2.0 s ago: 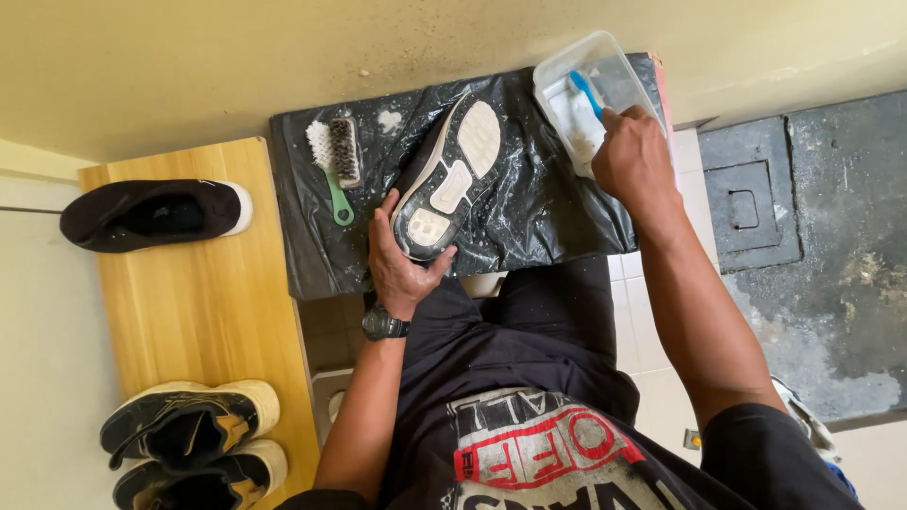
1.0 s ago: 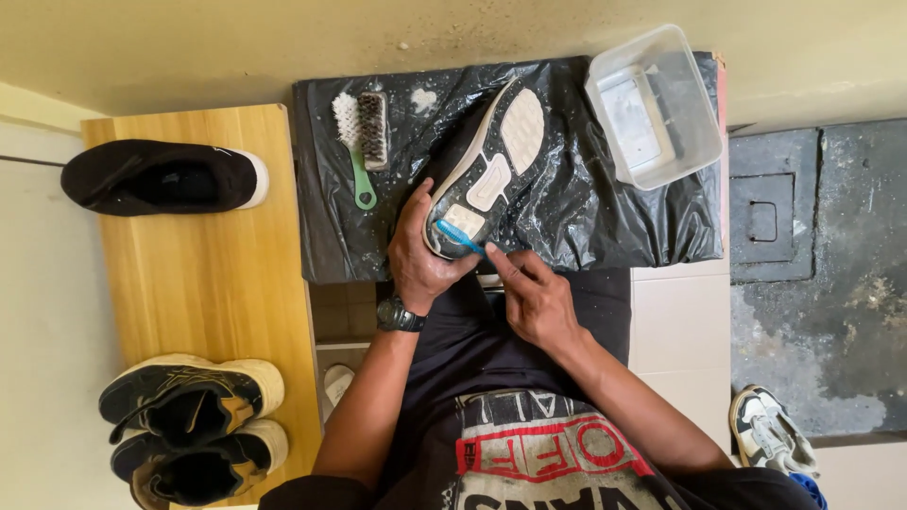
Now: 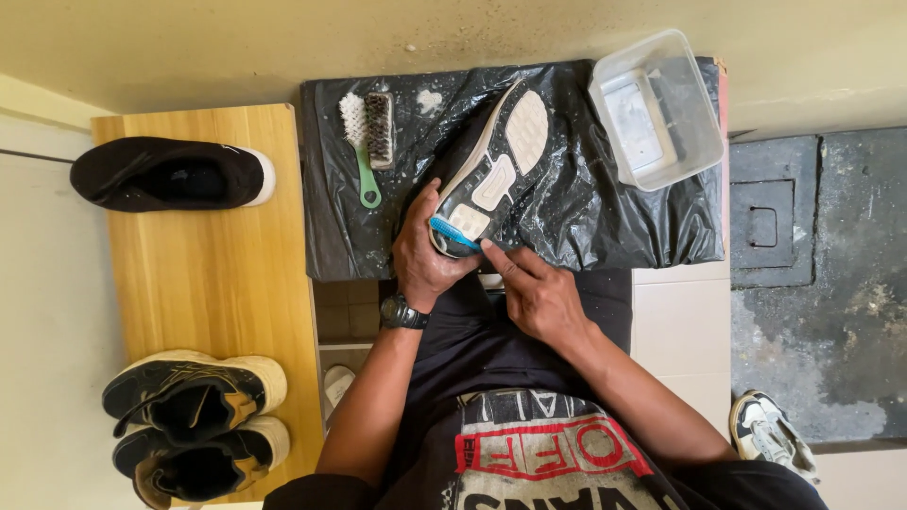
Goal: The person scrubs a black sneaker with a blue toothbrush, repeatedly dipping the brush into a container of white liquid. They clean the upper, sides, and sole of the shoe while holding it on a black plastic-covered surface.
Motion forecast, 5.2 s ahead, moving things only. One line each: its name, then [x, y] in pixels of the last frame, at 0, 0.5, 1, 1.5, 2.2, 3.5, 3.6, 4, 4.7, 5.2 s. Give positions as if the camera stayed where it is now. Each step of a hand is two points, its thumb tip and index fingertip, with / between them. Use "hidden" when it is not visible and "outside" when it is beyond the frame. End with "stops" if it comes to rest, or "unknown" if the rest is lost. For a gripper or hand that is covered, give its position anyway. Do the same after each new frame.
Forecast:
blue toothbrush: [458, 234] [514, 222] [522, 193] [486, 236] [522, 159] [523, 175] [525, 167] [515, 200] [517, 193] [504, 163]
right hand: [510, 269]/[486, 247] [547, 262]/[534, 240] [549, 244]/[538, 212] [523, 280]/[508, 256] [549, 220]/[541, 185] [553, 232]/[542, 193] [554, 226]/[545, 190] [537, 257]/[525, 226] [537, 239]/[530, 209] [528, 209]/[519, 182]

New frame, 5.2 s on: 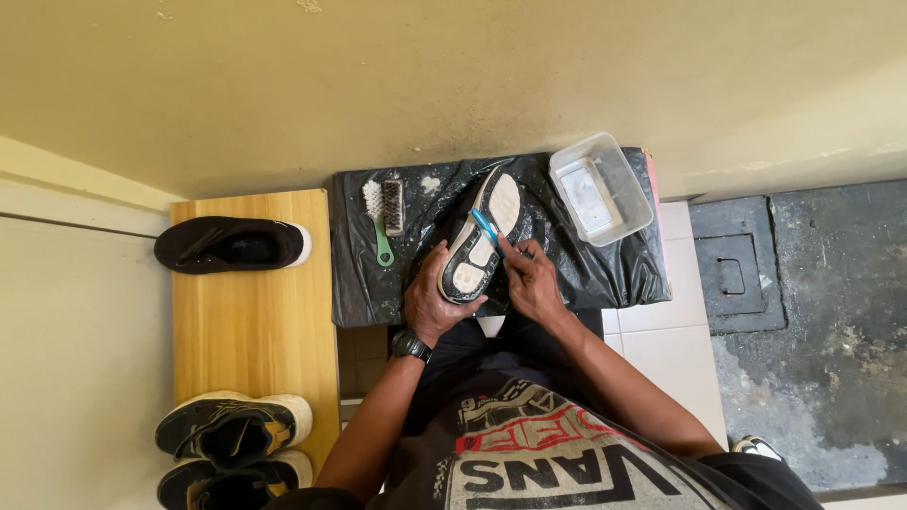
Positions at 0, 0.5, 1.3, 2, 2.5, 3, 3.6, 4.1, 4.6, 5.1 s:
blue toothbrush: [488, 228] [498, 248] [503, 229] [501, 263] [484, 287] [502, 244] [488, 265] [487, 270] [502, 231] [502, 247]
left hand: [485, 296]/[444, 249] [486, 294]/[444, 248] [483, 293]/[442, 245] [485, 290]/[445, 243] [477, 282]/[449, 242] [475, 284]/[453, 242] [474, 280]/[454, 239] [473, 278]/[455, 239] [475, 281]/[454, 237] [481, 284]/[456, 240]
right hand: [508, 262]/[499, 242] [521, 283]/[511, 258] [522, 266]/[517, 241] [515, 310]/[509, 279] [498, 327]/[492, 300] [515, 291]/[510, 260] [506, 307]/[497, 279] [508, 306]/[499, 279] [519, 271]/[511, 245] [518, 284]/[509, 257]

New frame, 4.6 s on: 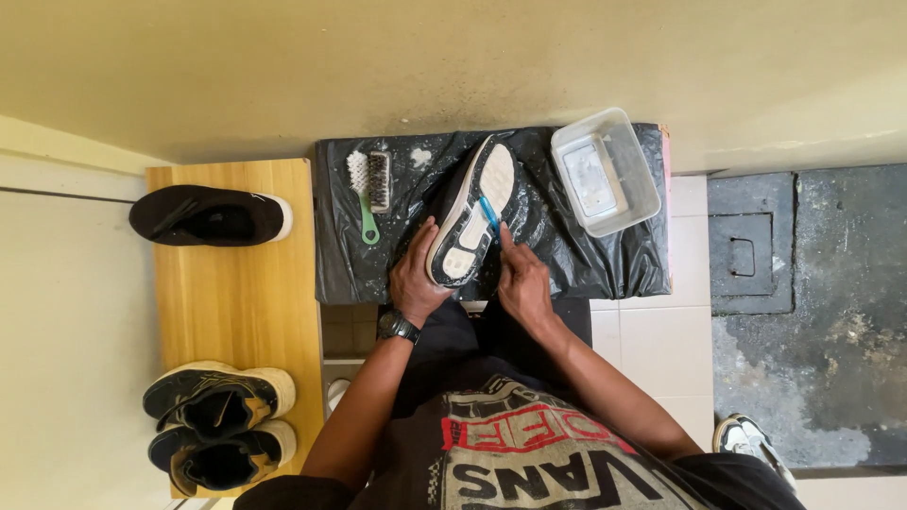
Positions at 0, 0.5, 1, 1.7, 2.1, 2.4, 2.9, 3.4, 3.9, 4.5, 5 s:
blue toothbrush: [492, 215] [490, 233] [467, 272] [488, 225] [456, 269] [451, 281] [477, 236] [465, 266] [458, 289] [492, 230] [488, 249]
right hand: [507, 259]/[501, 231] [504, 273]/[497, 244] [487, 310]/[477, 283] [500, 271]/[493, 242] [481, 308]/[468, 279] [480, 316]/[465, 292] [499, 278]/[489, 249] [487, 307]/[478, 278] [478, 327]/[467, 302] [508, 276]/[504, 244] [505, 294]/[498, 263]

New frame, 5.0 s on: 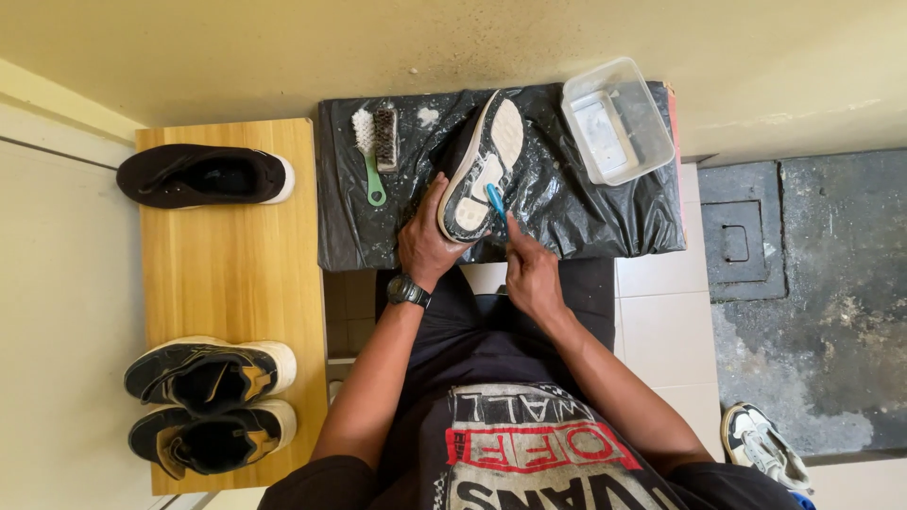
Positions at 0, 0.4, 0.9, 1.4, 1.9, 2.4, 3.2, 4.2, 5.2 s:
blue toothbrush: [497, 203] [475, 246] [505, 196] [508, 170] [486, 228] [456, 220] [471, 185] [469, 204] [457, 222]
right hand: [517, 250]/[510, 216] [495, 290]/[483, 260] [520, 243]/[513, 212] [525, 219]/[520, 184] [506, 277]/[495, 242] [488, 257]/[472, 229] [501, 225]/[485, 194] [504, 238]/[484, 212] [500, 251]/[477, 225]

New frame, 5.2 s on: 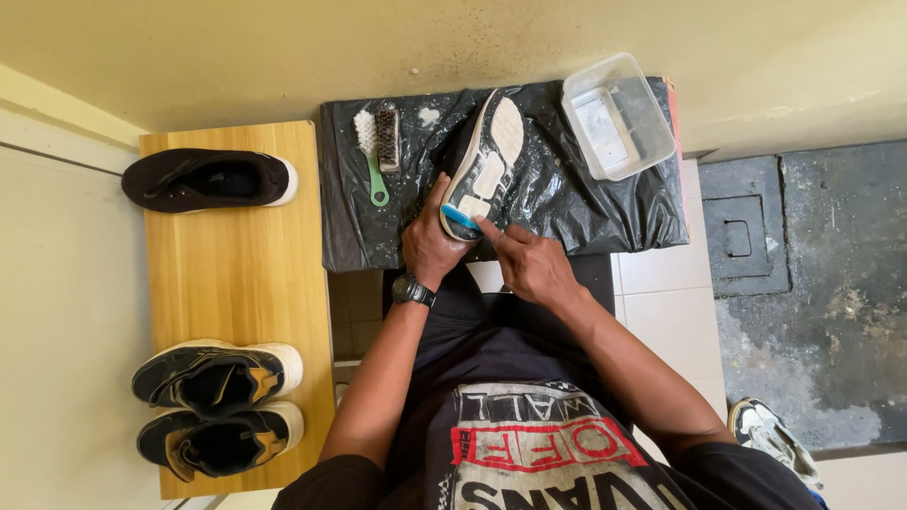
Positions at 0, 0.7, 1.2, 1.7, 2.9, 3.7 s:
blue toothbrush: [461, 218] [502, 216] [511, 156] [501, 193] [506, 107] [495, 154]
right hand: [504, 246]/[480, 221] [531, 252]/[520, 220] [537, 195]/[526, 164] [524, 238]/[514, 202] [529, 146]/[520, 116] [527, 191]/[510, 162]

